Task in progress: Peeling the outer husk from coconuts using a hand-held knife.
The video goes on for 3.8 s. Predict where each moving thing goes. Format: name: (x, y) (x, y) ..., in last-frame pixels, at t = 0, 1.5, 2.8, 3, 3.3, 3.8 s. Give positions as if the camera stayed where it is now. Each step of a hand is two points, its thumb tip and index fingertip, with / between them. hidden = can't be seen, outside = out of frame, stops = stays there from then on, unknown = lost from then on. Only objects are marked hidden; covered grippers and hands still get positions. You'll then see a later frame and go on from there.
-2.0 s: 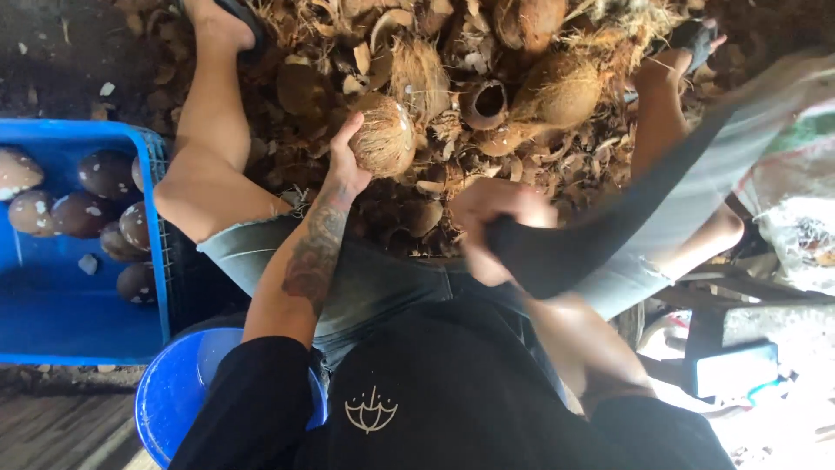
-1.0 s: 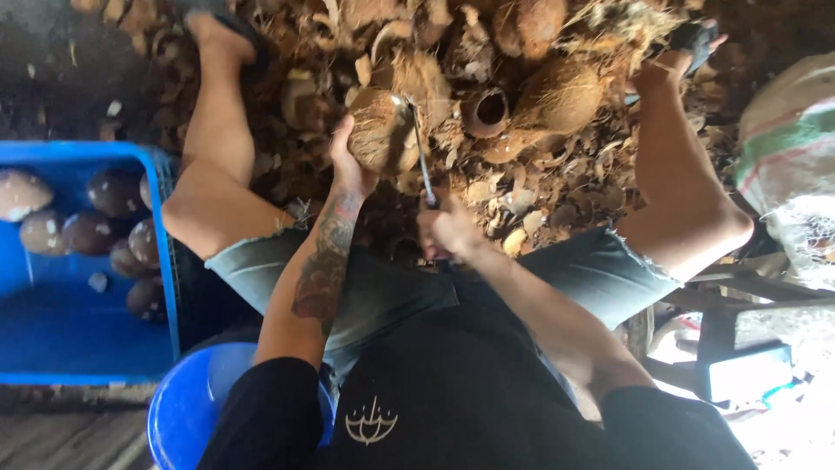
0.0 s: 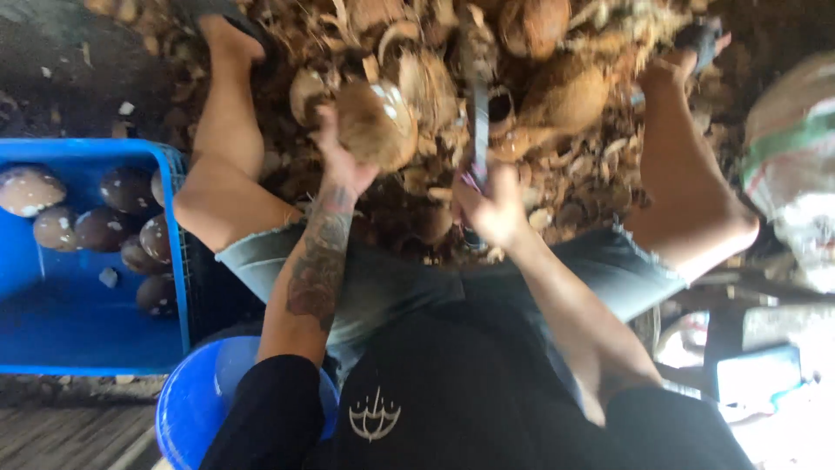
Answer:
curved dark-bladed knife: (480, 137) (545, 185) (483, 167) (430, 165) (444, 160) (427, 166)
left hand: (323, 110)/(358, 94) (324, 114)/(349, 101) (329, 113)/(350, 109) (331, 115)/(354, 110) (346, 119)/(360, 109) (365, 122)/(348, 109)
right hand: (464, 186)/(453, 188) (453, 213)/(456, 214) (443, 213)/(445, 211) (444, 218)/(444, 221) (433, 212)/(439, 239) (443, 212)/(442, 193)

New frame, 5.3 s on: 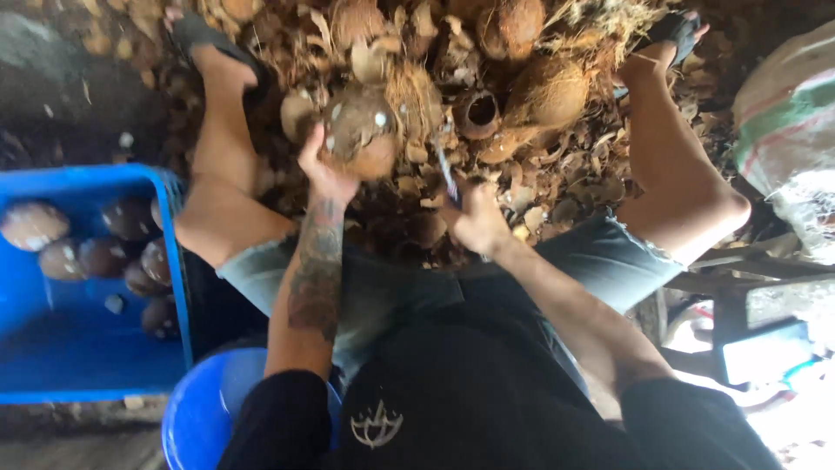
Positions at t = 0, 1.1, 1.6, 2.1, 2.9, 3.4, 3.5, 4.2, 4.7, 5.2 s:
round brown coconut with white nicks: (359, 133) (370, 149) (363, 132) (368, 142) (362, 134) (374, 156) (377, 159) (374, 149) (365, 145) (366, 137)
curved dark-bladed knife: (445, 167) (452, 181) (432, 188) (545, 194) (444, 173) (437, 172) (446, 173) (421, 171) (489, 122) (407, 173)
left hand: (321, 122)/(337, 109) (345, 132)/(354, 115) (326, 117)/(347, 112) (335, 125)/(351, 119) (340, 125)/(341, 103) (341, 130)/(362, 126) (345, 131)/(368, 129) (348, 124)/(368, 122) (334, 125)/(353, 121) (329, 123)/(359, 119)
right hand: (449, 214)/(449, 226) (458, 223)/(462, 236) (431, 221)/(431, 223) (444, 220)/(445, 222) (430, 275)/(438, 275) (440, 220)/(448, 242) (442, 219)/(442, 225) (437, 230)/(448, 247) (440, 218)/(448, 207) (424, 228)/(430, 233)

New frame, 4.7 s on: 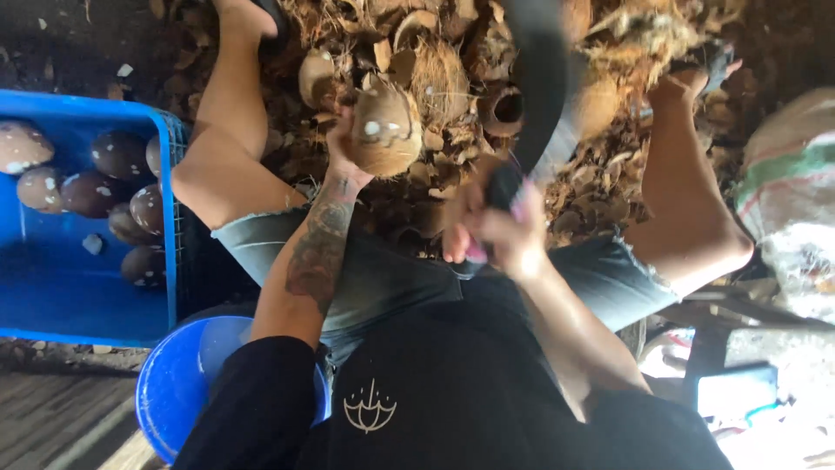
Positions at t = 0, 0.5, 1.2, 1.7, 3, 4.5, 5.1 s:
curved dark-bladed knife: (538, 131) (426, 164) (505, 112) (434, 159) (479, 142) (438, 162) (442, 165)
left hand: (355, 103)/(376, 102) (351, 100)/(380, 100) (340, 98)/(374, 87) (355, 99)/(379, 98) (325, 102)/(362, 79) (371, 107)/(387, 93) (368, 108)/(380, 100)
right hand: (469, 219)/(480, 209) (434, 223)/(439, 229) (444, 196)/(456, 194) (437, 215)/(444, 233) (468, 203)/(463, 209) (439, 232)/(437, 242) (445, 219)/(449, 233)

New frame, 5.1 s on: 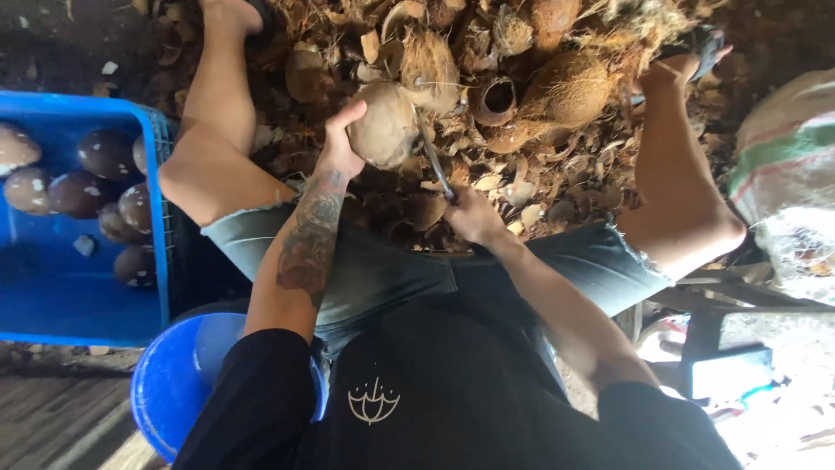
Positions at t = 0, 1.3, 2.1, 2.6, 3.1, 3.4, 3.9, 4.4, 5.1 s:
round brown coconut with white nicks: (384, 125) (375, 132) (381, 126) (362, 116) (377, 115) (386, 113) (378, 118) (382, 128) (364, 130)
curved dark-bladed knife: (434, 159) (535, 189) (435, 136) (432, 172) (578, 176) (441, 168) (560, 226) (470, 138) (528, 132)
left hand: (358, 103)/(371, 95) (343, 96)/(362, 96) (325, 90)/(338, 83) (309, 92)/(338, 81) (351, 88)/(362, 91) (368, 95)/(367, 81) (341, 90)/(367, 89) (335, 85)/(355, 88) (323, 102)/(343, 95)
right hand: (439, 213)/(443, 227) (451, 222)/(452, 221) (413, 209)/(415, 225) (432, 216)/(438, 237) (449, 206)/(460, 218) (434, 208)/(436, 221) (463, 199)/(460, 220) (458, 194)/(450, 204) (483, 199)/(475, 204)

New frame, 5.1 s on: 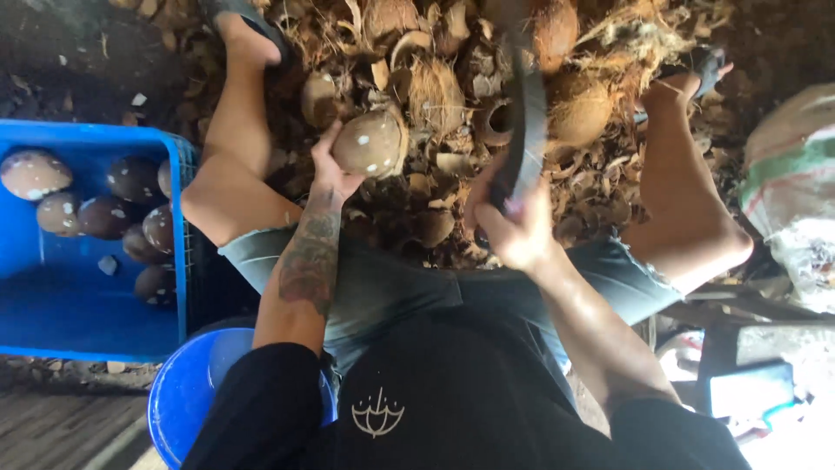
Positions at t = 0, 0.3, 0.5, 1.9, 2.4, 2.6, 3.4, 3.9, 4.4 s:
round brown coconut with white nicks: (369, 142) (365, 133) (371, 134) (388, 133) (374, 125) (376, 133) (383, 155) (380, 144) (389, 144)
curved dark-bladed knife: (524, 137) (429, 172) (456, 174) (420, 163) (482, 125) (422, 163) (442, 181) (511, 162) (463, 170)
left hand: (329, 116)/(348, 110) (329, 113)/(345, 102) (322, 118)/(350, 108) (361, 120)/(371, 121) (340, 107)/(361, 104) (345, 108)/(366, 109) (366, 115)/(377, 127) (346, 113)/(369, 120) (356, 119)/(373, 118)
right hand: (484, 203)/(476, 208) (438, 223)/(439, 226) (458, 218)/(454, 223) (427, 224)/(433, 216) (439, 202)/(433, 211) (433, 213)/(437, 202) (469, 222)/(465, 218) (479, 226)/(471, 235) (465, 210)/(471, 227)

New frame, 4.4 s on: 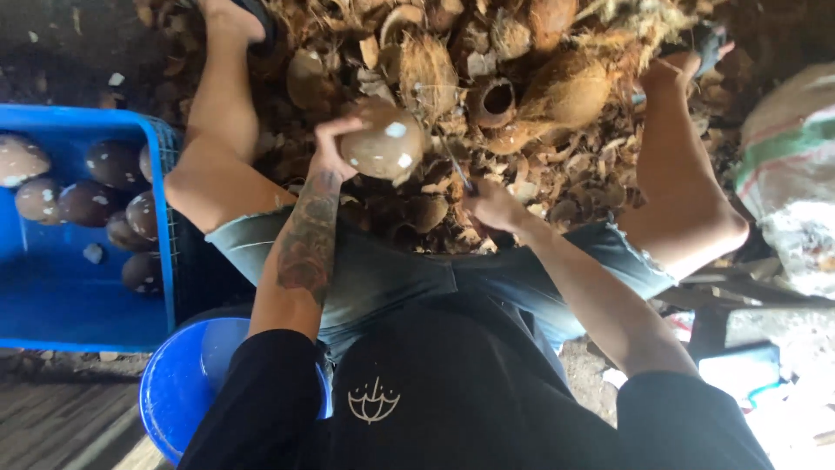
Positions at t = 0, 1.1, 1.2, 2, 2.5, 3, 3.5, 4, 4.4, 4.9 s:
round brown coconut with white nicks: (384, 141) (361, 124) (356, 126) (376, 145) (378, 141) (384, 142) (400, 148) (412, 166) (414, 158) (397, 146)
curved dark-bladed knife: (458, 167) (434, 147) (442, 142) (456, 177) (469, 157) (404, 173) (418, 157) (506, 112) (495, 116) (451, 148)
left hand: (350, 115)/(368, 114) (320, 109)/(354, 103) (308, 111)/(344, 103) (345, 114)/(368, 115) (341, 110)/(374, 112) (343, 112)/(388, 114) (371, 122)/(412, 122) (390, 133)/(411, 133) (397, 136)/(416, 132) (380, 118)/(394, 120)
right hand: (460, 208)/(466, 224) (428, 213)/(425, 201) (423, 215)/(420, 199) (441, 215)/(438, 199) (447, 204)/(441, 192) (407, 215)/(423, 137) (416, 184)/(429, 118) (475, 130)/(496, 132) (472, 121)/(505, 105) (452, 171)/(473, 145)

